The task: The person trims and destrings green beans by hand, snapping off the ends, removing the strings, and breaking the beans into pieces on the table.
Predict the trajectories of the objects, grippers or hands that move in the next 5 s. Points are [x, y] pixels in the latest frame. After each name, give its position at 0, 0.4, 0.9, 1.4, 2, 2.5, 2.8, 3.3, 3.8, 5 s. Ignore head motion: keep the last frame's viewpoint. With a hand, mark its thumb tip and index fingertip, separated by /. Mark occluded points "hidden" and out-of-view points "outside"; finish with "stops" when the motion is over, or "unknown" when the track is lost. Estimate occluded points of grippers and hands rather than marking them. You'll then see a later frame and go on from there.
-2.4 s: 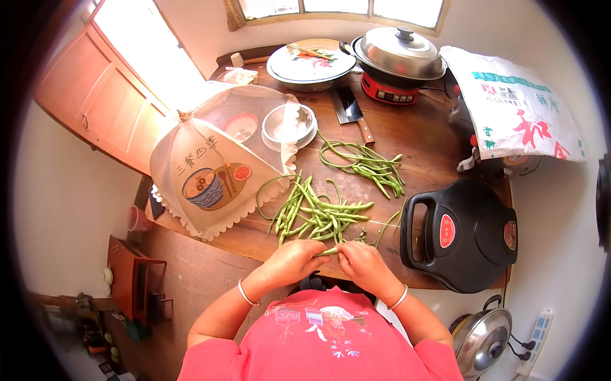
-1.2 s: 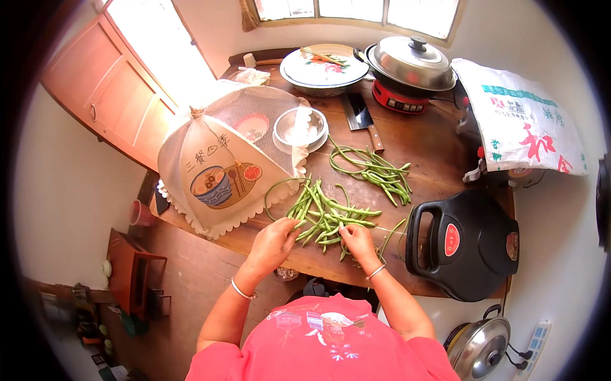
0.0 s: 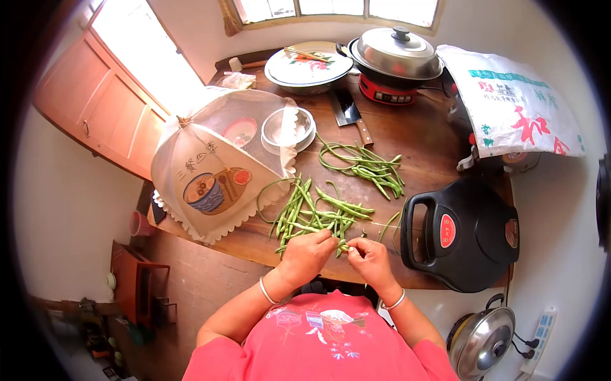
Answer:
thick pale green bean: [338, 245] [338, 245] [261, 200] [279, 204] [309, 225] [307, 221] [304, 220] [314, 236] [325, 250] [237, 218]
left hand: [330, 249]/[336, 242] [337, 249]/[335, 244] [229, 194]/[234, 191] [241, 196]/[245, 200] [288, 219]/[290, 217] [270, 215]/[275, 213] [267, 213]/[274, 212] [256, 206]/[254, 201] [325, 256]/[324, 249] [226, 196]/[238, 193]
right hand: [351, 252]/[348, 248] [353, 248]/[348, 248] [378, 254]/[376, 253] [366, 243]/[364, 235] [326, 235]/[335, 229] [361, 220]/[348, 220] [353, 242]/[346, 241] [358, 251]/[358, 243] [338, 252]/[339, 247] [354, 226]/[357, 219]

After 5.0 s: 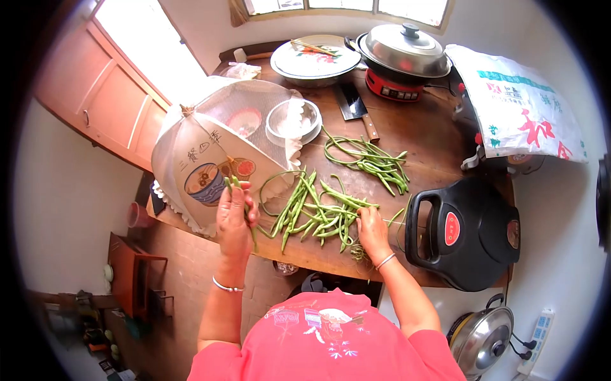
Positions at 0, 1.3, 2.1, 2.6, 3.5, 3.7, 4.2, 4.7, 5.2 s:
thick pale green bean: [243, 210] [297, 210] [292, 202] [312, 214] hidden hidden hidden hidden hidden
slender green bean: [351, 201] [317, 218] [323, 217] [350, 223] hidden hidden hidden hidden hidden
long thin curved bean: hidden hidden hidden hidden hidden hidden [342, 193] [346, 183] [348, 103]
left hand: [232, 187]/[243, 184] [313, 201]/[314, 201] [304, 198]/[308, 198] [325, 213]/[329, 214] [400, 154]/[409, 148] [389, 170]/[389, 167] [361, 182]/[370, 170] [355, 184]/[351, 178] [346, 112]/[342, 109]
right hand: [359, 221]/[362, 214] [362, 230]/[364, 225] [338, 236]/[334, 237] [367, 220]/[364, 222] [384, 260]/[382, 254] [384, 263]/[383, 256] [379, 259]/[379, 249] [375, 228]/[378, 214] [367, 222]/[372, 219]

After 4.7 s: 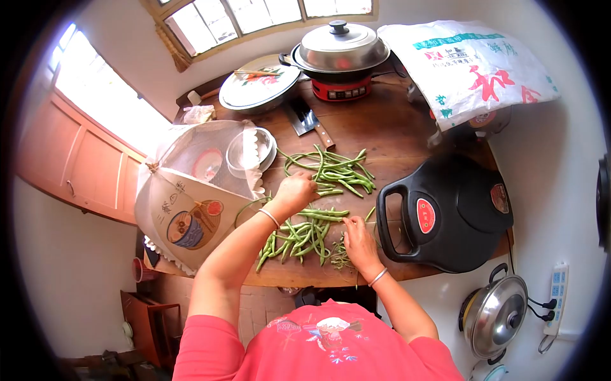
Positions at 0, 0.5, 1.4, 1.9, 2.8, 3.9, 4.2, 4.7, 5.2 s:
medium green bean: [325, 216] [317, 217] [341, 233] [317, 241] [319, 248] [274, 222] [276, 221] [304, 236] [317, 242]
long thin curved bean: [310, 197] [286, 123] [310, 199] stops
left hand: [316, 198]/[311, 192] [280, 134]/[277, 132] [337, 244]/[342, 229] [312, 246]/[315, 237] [314, 255]/[314, 246] [264, 210]/[277, 210] [260, 208]/[271, 207] [280, 221]/[264, 206] [319, 246]/[319, 241]
right hand: [347, 234]/[346, 221] [338, 230]/[342, 226] [356, 236]/[354, 235] [350, 256]/[347, 244] [338, 254]/[335, 247] [343, 255]/[342, 254] [332, 255]/[331, 246] [328, 251]/[332, 250] [322, 241]/[325, 242]

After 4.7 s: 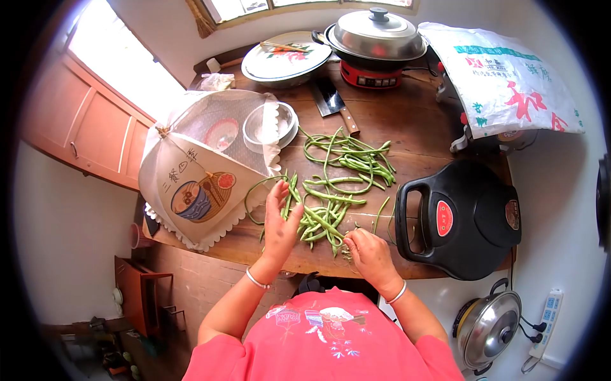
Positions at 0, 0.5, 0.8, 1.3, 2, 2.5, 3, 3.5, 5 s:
medium green bean: [323, 223] [336, 231] [335, 223] [245, 209] hidden hidden hidden hidden hidden
plump green bean: [336, 198] [336, 198] [336, 198] [336, 198] [335, 197] [311, 215] [341, 235] [341, 236] [300, 216]
left hand: [300, 204]/[284, 186] [337, 235]/[337, 230] [330, 220]/[336, 221] [227, 184]/[235, 179] [308, 221]/[310, 208] [328, 237]/[340, 224] [330, 237]/[340, 225] [329, 245]/[337, 238] [268, 188]/[264, 173]
right hand: [346, 241]/[350, 240] [343, 230]/[345, 231] [343, 223]/[341, 227] [358, 241]/[357, 231] [351, 221]/[351, 219] [348, 236]/[339, 234] [351, 240]/[349, 243] [351, 243]/[348, 244] [336, 239]/[342, 238]

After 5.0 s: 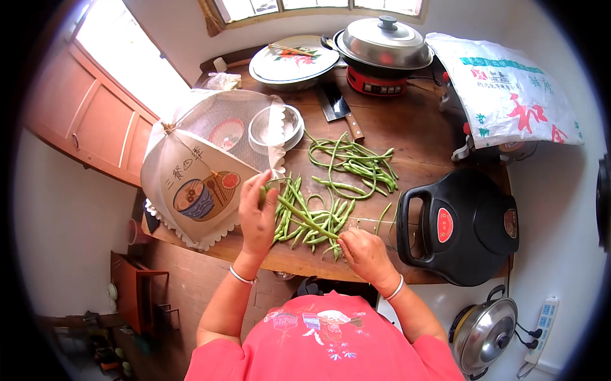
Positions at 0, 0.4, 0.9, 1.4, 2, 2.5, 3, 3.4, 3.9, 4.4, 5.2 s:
medium green bean: hidden hidden hidden hidden hidden hidden [233, 192] [243, 204] hidden hidden hidden
plump green bean: [305, 218] [323, 238] [333, 232] [333, 229] [314, 231] [334, 225] [273, 203] [254, 193] [302, 221] [284, 211] [334, 234]
left hand: [276, 189]/[273, 174] [307, 223]/[317, 211] [330, 239]/[330, 231] [331, 235]/[329, 226] [322, 244]/[328, 237] [336, 233]/[333, 224] [248, 177]/[253, 173] [223, 174]/[226, 170] [318, 225]/[308, 216] [324, 237]/[326, 231] [339, 239]/[330, 230]
right hand: [340, 242]/[346, 241] [348, 246]/[353, 247] [342, 233]/[342, 234] [345, 230]/[346, 229] [342, 243]/[343, 239] [348, 228]/[343, 230] [366, 246]/[365, 242] [365, 247]/[362, 240] [353, 239]/[350, 235] [343, 237]/[343, 234] [349, 234]/[348, 236]

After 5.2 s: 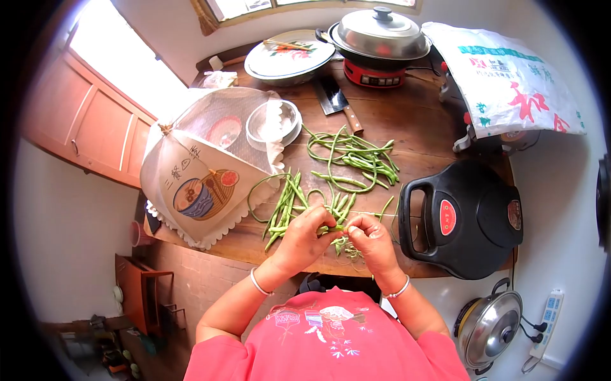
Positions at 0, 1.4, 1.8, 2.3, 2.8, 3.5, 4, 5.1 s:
plump green bean: [333, 230] [291, 173] hidden hidden hidden hidden hidden hidden
long thin curved bean: [333, 181] [333, 181] [333, 181] [333, 181] [330, 180] [350, 165] [332, 177] [332, 177]
pile of bean ends and strings: [348, 249] [348, 249] [348, 249] [348, 249] [348, 249] [348, 249] [352, 242] [383, 241]
left hand: [339, 234]/[329, 225] [264, 144]/[276, 137] [366, 169]/[377, 161] [333, 185]/[337, 180] [319, 185]/[322, 177] [344, 164]/[341, 172] [327, 193]/[328, 187] [327, 214]/[322, 206]
right hand: [349, 229]/[348, 231] [373, 251]/[379, 239] [377, 258]/[383, 244] [378, 259]/[379, 248] [372, 258]/[371, 249] [372, 259]/[371, 250] [364, 252]/[364, 235] [372, 258]/[371, 243]

